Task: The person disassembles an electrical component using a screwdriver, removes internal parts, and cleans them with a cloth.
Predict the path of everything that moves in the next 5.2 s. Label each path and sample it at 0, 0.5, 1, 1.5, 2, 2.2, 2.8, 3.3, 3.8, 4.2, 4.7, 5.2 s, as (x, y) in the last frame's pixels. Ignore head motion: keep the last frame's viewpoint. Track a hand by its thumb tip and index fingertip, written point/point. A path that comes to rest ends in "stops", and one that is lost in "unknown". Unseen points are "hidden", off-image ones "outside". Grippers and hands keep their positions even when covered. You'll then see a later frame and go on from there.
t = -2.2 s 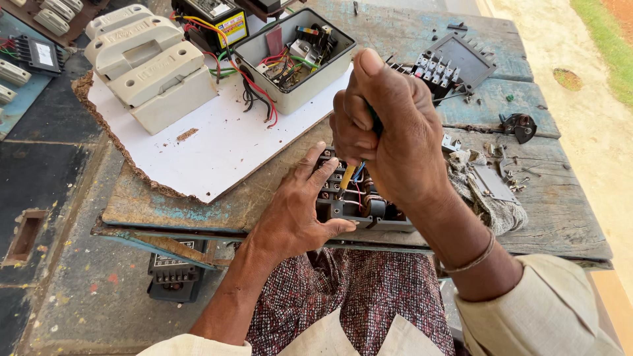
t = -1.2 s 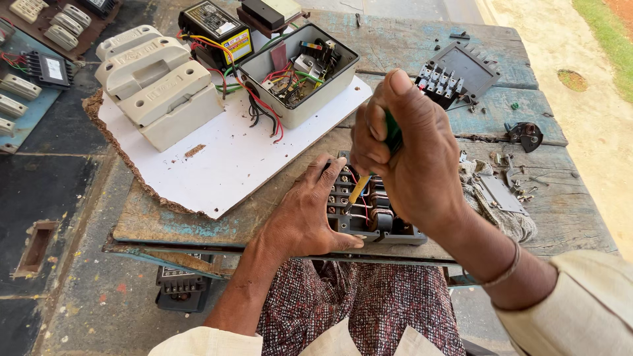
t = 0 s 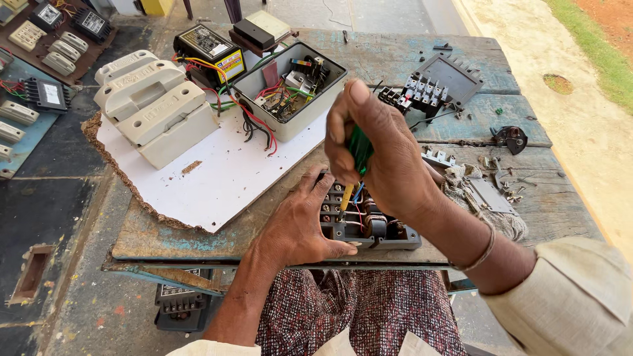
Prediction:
green-handled screwdriver with yellow shaft: (356, 170) (359, 171) (360, 180) (359, 176) (362, 173) (368, 176) (373, 169) (373, 173) (376, 163) (365, 173) (367, 171) (378, 172)
left hand: (354, 258)/(330, 171) (356, 238)/(339, 175) (357, 195)/(365, 186) (358, 194)/(352, 192) (370, 195)/(367, 178) (367, 198)/(364, 186) (373, 200)/(362, 192) (371, 200)/(372, 184) (371, 201)/(357, 190) (357, 196)/(359, 188) (358, 201)/(359, 196) (325, 221)/(351, 202)
right hand: (370, 93)/(346, 144) (395, 74)/(367, 142) (404, 86)/(361, 146) (395, 101)/(355, 149) (381, 80)/(358, 125) (398, 83)/(352, 131) (405, 91)/(354, 134) (405, 71)/(345, 130) (363, 145)/(351, 114) (337, 184)/(342, 143) (355, 188)/(355, 147) (361, 181)/(358, 138)

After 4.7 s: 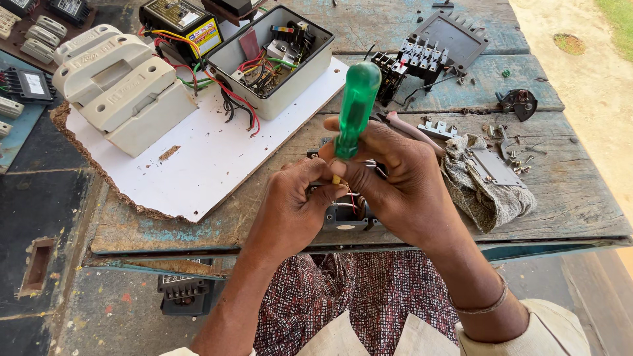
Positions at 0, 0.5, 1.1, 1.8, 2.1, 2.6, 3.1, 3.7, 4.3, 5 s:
green-handled screwdriver with yellow shaft: (345, 151) (355, 152) (357, 158) (421, 157) (413, 166) (424, 167) stops
left hand: (342, 184)/(344, 179) (310, 207)/(337, 186) (318, 210)/(337, 195) (328, 207)/(332, 201) (327, 208)/(331, 202) (328, 207)/(329, 200) (328, 206)/(330, 197) (327, 206)/(330, 200) (327, 205)/(327, 203) (333, 204)/(325, 201)
right hand: (332, 171)/(332, 126) (336, 163)/(331, 115) (342, 173)/(345, 133) (406, 172)/(415, 139) (399, 176)/(409, 150) (409, 169)/(420, 148) (416, 169)/(424, 156) (410, 167)/(419, 143) (414, 166)/(423, 150) (413, 166)/(429, 153)

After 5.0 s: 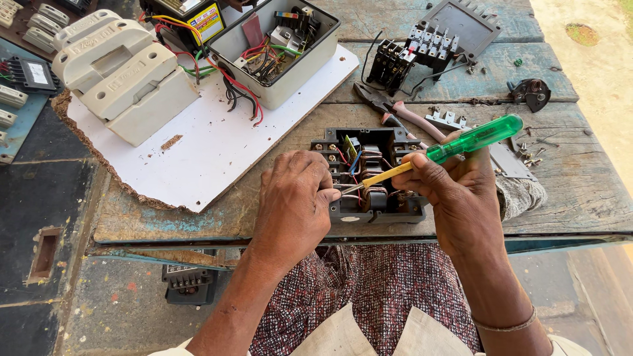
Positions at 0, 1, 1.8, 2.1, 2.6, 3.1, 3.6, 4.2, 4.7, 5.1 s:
green-handled screwdriver with yellow shaft: (430, 156) (431, 158) (463, 158) (458, 180) (534, 183) (557, 155) outside (496, 146) (464, 163) (458, 166)
black electrical unit with coils and screw terminals: (370, 177) (369, 175) (384, 173) (384, 173) (384, 173) (384, 173) (384, 173) (366, 178) (365, 179) (361, 179)
small metal screw: hidden hidden (330, 166) (421, 159) (487, 166) hidden hidden hidden hidden hidden
left hand: (337, 195)/(328, 193) (335, 194)/(326, 193) (329, 174)/(326, 175) (415, 163)/(411, 159) (482, 159)/(482, 153) (475, 181)/(496, 158) (356, 143)/(363, 136) (339, 235)/(313, 137) (321, 217)/(315, 134) (320, 224)/(313, 146)
right hand: (420, 158)/(437, 144) (421, 157)/(436, 145) (450, 154)/(456, 141) (437, 164)/(427, 158) (510, 166)/(501, 160) (531, 151)/(533, 161) outside (557, 85)/(520, 121) (521, 104)/(473, 132) (482, 113)/(455, 146)

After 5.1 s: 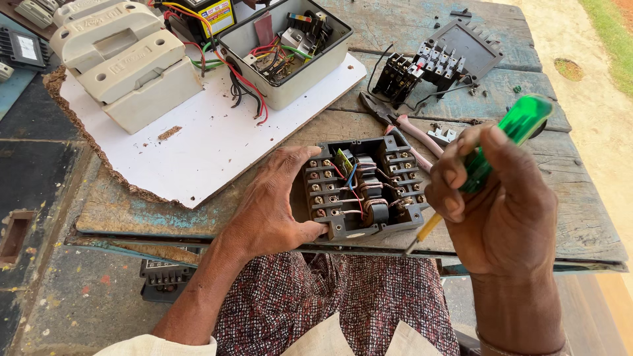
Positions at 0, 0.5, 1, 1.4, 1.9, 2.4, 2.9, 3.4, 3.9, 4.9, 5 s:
green-handled screwdriver with yellow shaft: (470, 186) (419, 233) (424, 247) (427, 248) (425, 245) (414, 237) (407, 234) (406, 235) (410, 235) (450, 161) (433, 179)
black electrical unit with coils and screw terminals: (364, 189) (361, 192) (361, 193) (365, 194) (354, 196) (354, 189) (351, 191) (351, 191) (356, 190) (357, 131) (358, 133)
left hand: (316, 231)/(315, 150) (319, 233)/(306, 158) (323, 238)/(300, 160) (328, 236)/(300, 170) (319, 228)/(290, 152) (316, 247)/(309, 169) (336, 261)/(316, 172) (336, 256)/(304, 161) (339, 251)/(313, 161) (331, 168)/(295, 97) (325, 161)/(291, 94)
right hand: (500, 134)/(467, 165) (380, 259)/(386, 212) (397, 255)/(393, 213) (409, 257)/(397, 204) (408, 253)/(384, 199) (386, 250)/(377, 209) (385, 241)/(379, 215) (384, 241)/(377, 214) (379, 236)/(381, 212) (479, 145)/(456, 145) (462, 183)/(446, 179)

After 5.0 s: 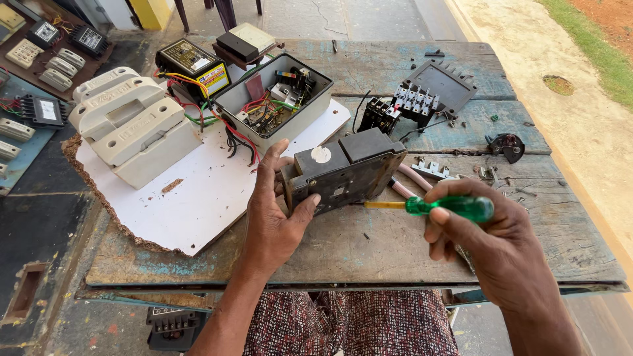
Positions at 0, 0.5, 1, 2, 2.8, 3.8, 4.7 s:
green-handled screwdriver with yellow shaft: (416, 207) (440, 225) (385, 242) (389, 240) (407, 236) (406, 243) (403, 249)
black electrical unit with coils and screw terminals: (343, 173) (335, 163) (336, 163) (338, 159) (352, 158) (350, 158) (344, 155)
left hand: (320, 198)/(285, 142) (323, 169)/(294, 136) (327, 161)/(298, 142) (329, 162)/(299, 144) (343, 169)/(316, 142) stops
right hand: (440, 210)/(428, 206) (474, 253)/(459, 222) (396, 259)/(404, 236) (398, 261)/(405, 231) (399, 244)/(418, 263) (405, 251)/(408, 255) (408, 246)/(388, 255)

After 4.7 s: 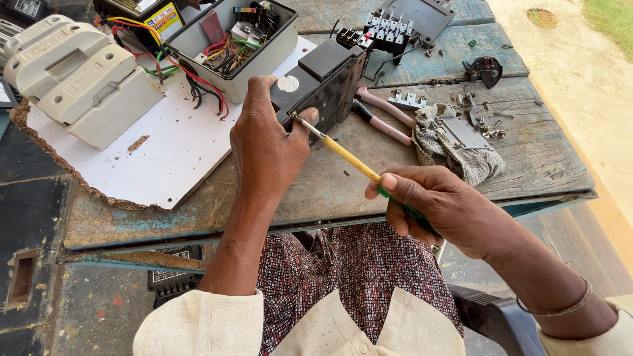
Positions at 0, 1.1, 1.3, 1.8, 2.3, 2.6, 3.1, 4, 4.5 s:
green-handled screwdriver with yellow shaft: (384, 185) (383, 184) (397, 176) (393, 178) (389, 181) (387, 183) (398, 173) (392, 185) (382, 184)
left hand: (316, 110)/(279, 81) (314, 114)/(276, 85) (316, 114)/(278, 87) (309, 120)/(277, 74) (306, 122)/(274, 73) (307, 121)/(276, 75) (306, 118)/(276, 79) (307, 119)/(275, 81) (295, 129)/(300, 91)
right hand: (388, 180)/(369, 194) (379, 188)/(381, 177) (381, 188)/(399, 166) (388, 185)/(399, 173) (385, 186)/(396, 166) (387, 188)/(392, 174) (384, 183)/(400, 172) (379, 194)/(400, 177) (381, 188)/(383, 192)

